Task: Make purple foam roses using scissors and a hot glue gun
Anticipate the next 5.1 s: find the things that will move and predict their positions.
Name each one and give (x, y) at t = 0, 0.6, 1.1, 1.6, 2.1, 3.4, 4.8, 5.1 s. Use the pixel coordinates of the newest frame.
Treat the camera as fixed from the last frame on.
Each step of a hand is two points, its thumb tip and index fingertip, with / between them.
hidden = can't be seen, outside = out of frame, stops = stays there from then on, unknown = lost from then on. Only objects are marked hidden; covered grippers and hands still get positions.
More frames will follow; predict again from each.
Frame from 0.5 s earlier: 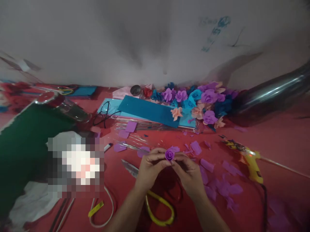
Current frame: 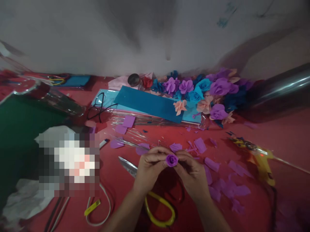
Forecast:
small purple foam rose: (171, 160) (173, 160) (175, 161) (177, 162) (176, 160) (171, 156) (170, 155) (159, 146)
left hand: (171, 161)/(174, 159) (171, 159)/(176, 160) (172, 160)/(177, 162) (172, 161)/(177, 162) (173, 161)/(177, 165) (168, 158)/(171, 158) (168, 157)/(170, 154) (163, 154)/(164, 152)
right hand: (173, 163)/(172, 163) (173, 162)/(171, 163) (174, 162)/(171, 163) (174, 162)/(171, 163) (175, 162)/(172, 164) (176, 162)/(173, 158) (181, 164)/(177, 165) (179, 163)/(175, 157)

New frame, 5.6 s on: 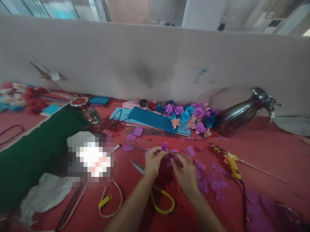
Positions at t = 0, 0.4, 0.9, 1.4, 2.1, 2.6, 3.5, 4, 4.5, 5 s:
small purple foam rose: (164, 146) (163, 144) (165, 144) (165, 146) (165, 146) (165, 151) (170, 155) (172, 156) (176, 159) (177, 158)
left hand: (167, 152)/(165, 150) (168, 152)/(166, 152) (169, 153)/(169, 152) (170, 154)/(171, 152) (167, 154)/(169, 151) (170, 162)/(172, 161) (174, 167)/(175, 166) (167, 159)/(171, 157) (168, 158)/(174, 157) (169, 160)/(175, 159)
right hand: (173, 159)/(170, 155) (170, 156)/(168, 154) (168, 156)/(166, 156) (171, 156)/(168, 156) (178, 159)/(175, 155) (175, 169)/(174, 161) (174, 168)/(171, 163) (180, 165)/(176, 160) (183, 164)/(180, 162) (183, 164)/(182, 163)

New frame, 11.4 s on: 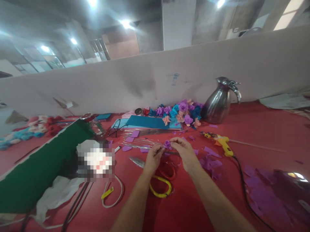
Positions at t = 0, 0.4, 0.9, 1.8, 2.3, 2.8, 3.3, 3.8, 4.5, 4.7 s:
small purple foam rose: (167, 144) (165, 143) (166, 144) (166, 144) (164, 142) (163, 144) (164, 144) (162, 146) stops
left hand: (166, 148)/(166, 151) (165, 148)/(167, 150) (166, 148)/(167, 152) (165, 148)/(166, 150) (165, 150)/(167, 148) (158, 144)/(160, 143) (158, 143)/(160, 143) (157, 148)/(160, 147) (156, 147)/(156, 150) (157, 147)/(158, 150)
right hand: (170, 144)/(170, 144) (170, 144)/(171, 145) (170, 144)/(171, 145) (172, 144)/(171, 145) (163, 150)/(164, 147) (165, 148)/(162, 147) (164, 149)/(163, 148) (164, 150)/(162, 150) (162, 153)/(160, 152) (163, 153)/(160, 151)

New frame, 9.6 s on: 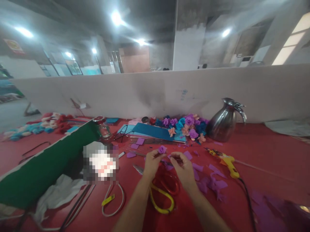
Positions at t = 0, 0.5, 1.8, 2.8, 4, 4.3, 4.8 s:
small purple foam rose: (162, 150) (166, 150) (170, 153) (171, 153) (170, 152) (169, 152) (168, 150)
left hand: (167, 155)/(167, 152) (167, 155)/(169, 152) (166, 157)/(171, 155) (166, 159)/(171, 155) (171, 158)/(174, 156) (171, 156)/(173, 154) (170, 155)/(171, 155)
right hand: (172, 158)/(171, 156) (169, 153)/(170, 154) (172, 158)/(170, 157) (172, 158)/(170, 157) (173, 159)/(169, 156) (176, 157)/(174, 155) (178, 155)/(176, 156)

